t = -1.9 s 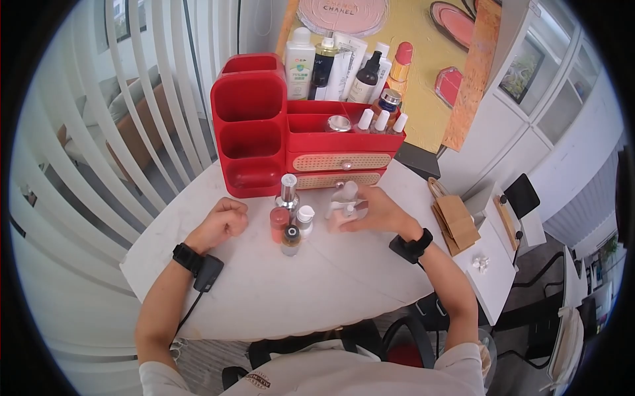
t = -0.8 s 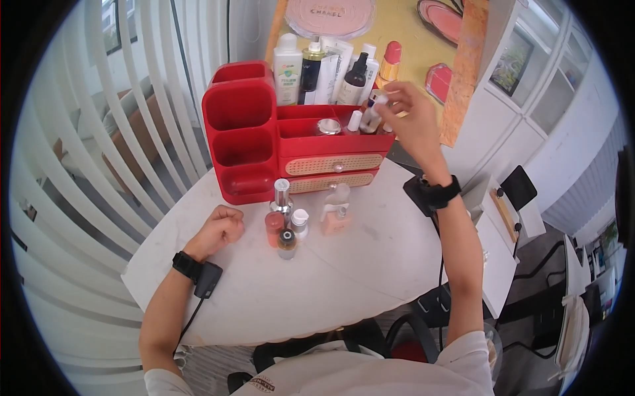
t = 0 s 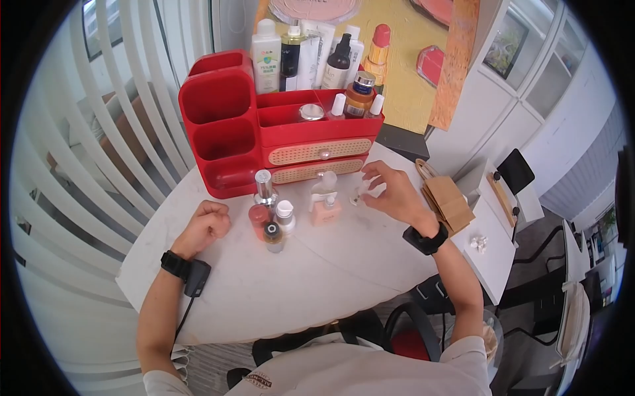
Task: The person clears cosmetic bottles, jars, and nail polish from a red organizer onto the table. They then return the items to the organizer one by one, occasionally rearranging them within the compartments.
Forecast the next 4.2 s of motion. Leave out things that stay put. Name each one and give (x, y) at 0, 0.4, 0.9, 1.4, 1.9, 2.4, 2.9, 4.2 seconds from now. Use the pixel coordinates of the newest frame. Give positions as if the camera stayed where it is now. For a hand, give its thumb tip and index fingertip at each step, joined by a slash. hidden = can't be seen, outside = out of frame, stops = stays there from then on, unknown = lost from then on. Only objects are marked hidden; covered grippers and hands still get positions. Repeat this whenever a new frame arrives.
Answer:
pale yellow nail polish with white cap: (376, 107) (377, 106) (398, 146) (374, 191) stops
pink nail polish with white cap: (337, 107) (337, 107) (337, 107) (337, 107) (337, 107) (379, 152) (371, 205) (372, 204)
dark jar with wide silver lid: (311, 113) (311, 113) (311, 113) (311, 113) (311, 113) (311, 113) (311, 113) (291, 110)
right hand: (366, 193)/(368, 172) (379, 105)/(386, 100) (402, 139)/(408, 132) (378, 187)/(381, 179) (347, 107)/(351, 95) (391, 141)/(391, 129) (381, 203)/(379, 192) (284, 116)/(308, 105)

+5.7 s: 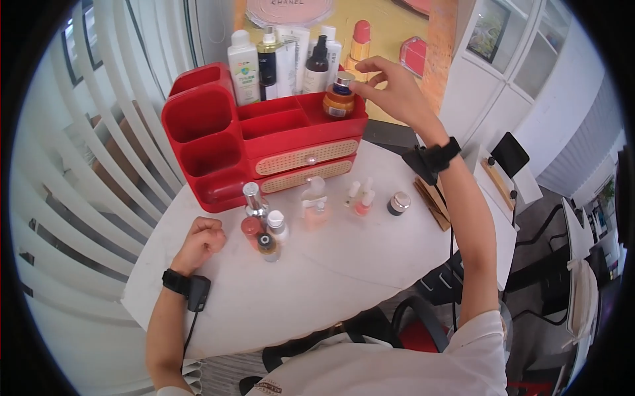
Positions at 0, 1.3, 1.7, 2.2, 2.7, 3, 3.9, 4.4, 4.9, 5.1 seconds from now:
small blue jar with silver lid: (343, 83) (414, 211) (404, 218) stops
amber jar with orange lid: (339, 103) (339, 103) (339, 103) (339, 101) (337, 90) (415, 146) (411, 204) (412, 203) (416, 198) (416, 198)
right hand: (353, 88)/(362, 72) (412, 222)/(404, 194) (395, 221)/(390, 195) (353, 103)/(357, 85) (340, 89)/(348, 72) (417, 148)/(415, 124) (417, 229)/(392, 190) (413, 229)/(389, 195) (405, 172)/(401, 145) (389, 164)/(387, 146)

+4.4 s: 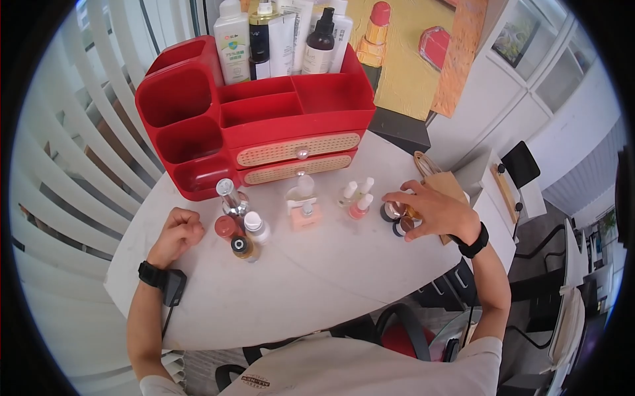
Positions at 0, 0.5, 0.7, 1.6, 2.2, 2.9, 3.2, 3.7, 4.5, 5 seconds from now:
amber jar with orange lid: (413, 211) (418, 207) (418, 207) (418, 207) (418, 207) (418, 207) (418, 206) (431, 186) (322, 87) (318, 90)
left hand: (197, 228)/(181, 234) (193, 223)/(180, 229) (197, 223)/(185, 232) (254, 220)/(260, 205) (258, 217)/(259, 208) (142, 202)/(168, 235) (153, 198)/(166, 228) (184, 204)/(189, 227) (193, 215)/(194, 236) (194, 217)/(199, 238)
right hand: (410, 242)/(389, 201) (410, 188)/(411, 154) (392, 177)/(394, 154) (350, 230)/(348, 225) (394, 183)/(395, 172) (481, 163)/(461, 175) (437, 194)/(440, 187) (441, 189)/(447, 176) (315, 82)/(320, 70) (309, 87)/(315, 74)

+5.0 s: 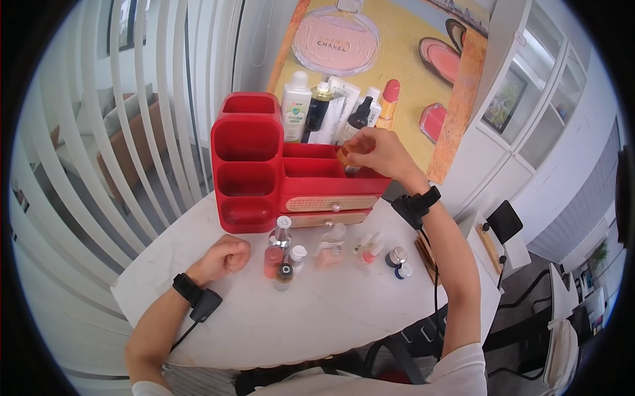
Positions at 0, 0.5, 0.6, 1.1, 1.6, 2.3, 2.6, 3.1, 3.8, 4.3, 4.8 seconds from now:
clear nail polish with white cap: (362, 245) (362, 245) (362, 245) (362, 245) (362, 245) (362, 245) (362, 245) (362, 245) (364, 240) (371, 161) (354, 165)
right hand: (351, 157)/(354, 148) (349, 153)/(365, 152) (348, 153)/(364, 153) (350, 155)/(363, 151) (358, 155)/(369, 151) (355, 161)/(365, 153) (354, 161)/(360, 153) (357, 148)/(368, 146) (375, 236)/(371, 227) (382, 152)/(387, 142) (358, 164)/(363, 157)

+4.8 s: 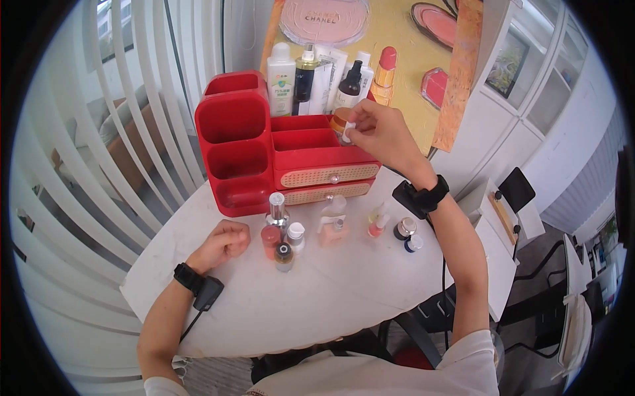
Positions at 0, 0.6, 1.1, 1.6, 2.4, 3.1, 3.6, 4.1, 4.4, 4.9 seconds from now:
pale yellow nail polish with white cap: (379, 212) (379, 212) (399, 164) (366, 130) stops
pink nail polish with white cap: (378, 227) (378, 227) (378, 227) (378, 227) (381, 227) (381, 133) stops
tall frosted clear bottle: (334, 209) (334, 209) (334, 209) (334, 209) (334, 209) (334, 209) (334, 209) (366, 158) (389, 90) (373, 103)
right hand: (351, 131)/(356, 122) (395, 194)/(387, 186) (408, 159)/(407, 147) (370, 126)/(373, 115) (390, 222)/(382, 212) (384, 130)/(388, 122) (364, 173)/(368, 161) (383, 138)/(386, 111) (406, 75)/(410, 60) (381, 90)/(382, 77)

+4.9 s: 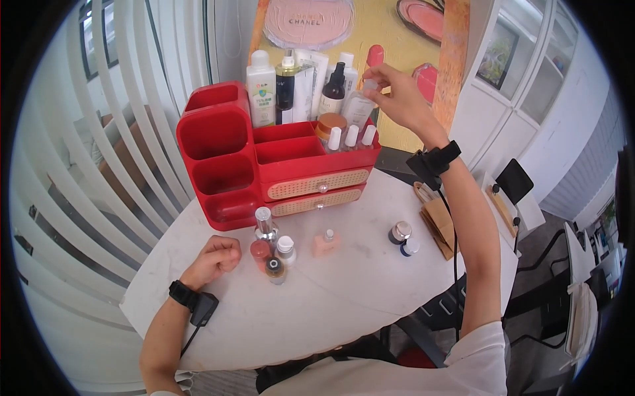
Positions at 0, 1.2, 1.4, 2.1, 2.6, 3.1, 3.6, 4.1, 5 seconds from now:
pink perfume bottle with bow: (325, 243) (327, 232) (372, 123) (365, 115) (367, 117) (362, 122) stops
shiny silver bottle: (265, 226) (265, 226) (265, 226) (265, 226) (265, 226) (265, 226) (259, 219) (271, 120) (269, 132)
right hand: (367, 93)/(367, 78) (340, 220)/(334, 208) (392, 113)/(391, 97) (369, 111)/(369, 98) (371, 111)/(371, 105) (313, 208)/(308, 195) (258, 214)/(252, 187) (267, 94)/(275, 69) (261, 118)/(272, 94)

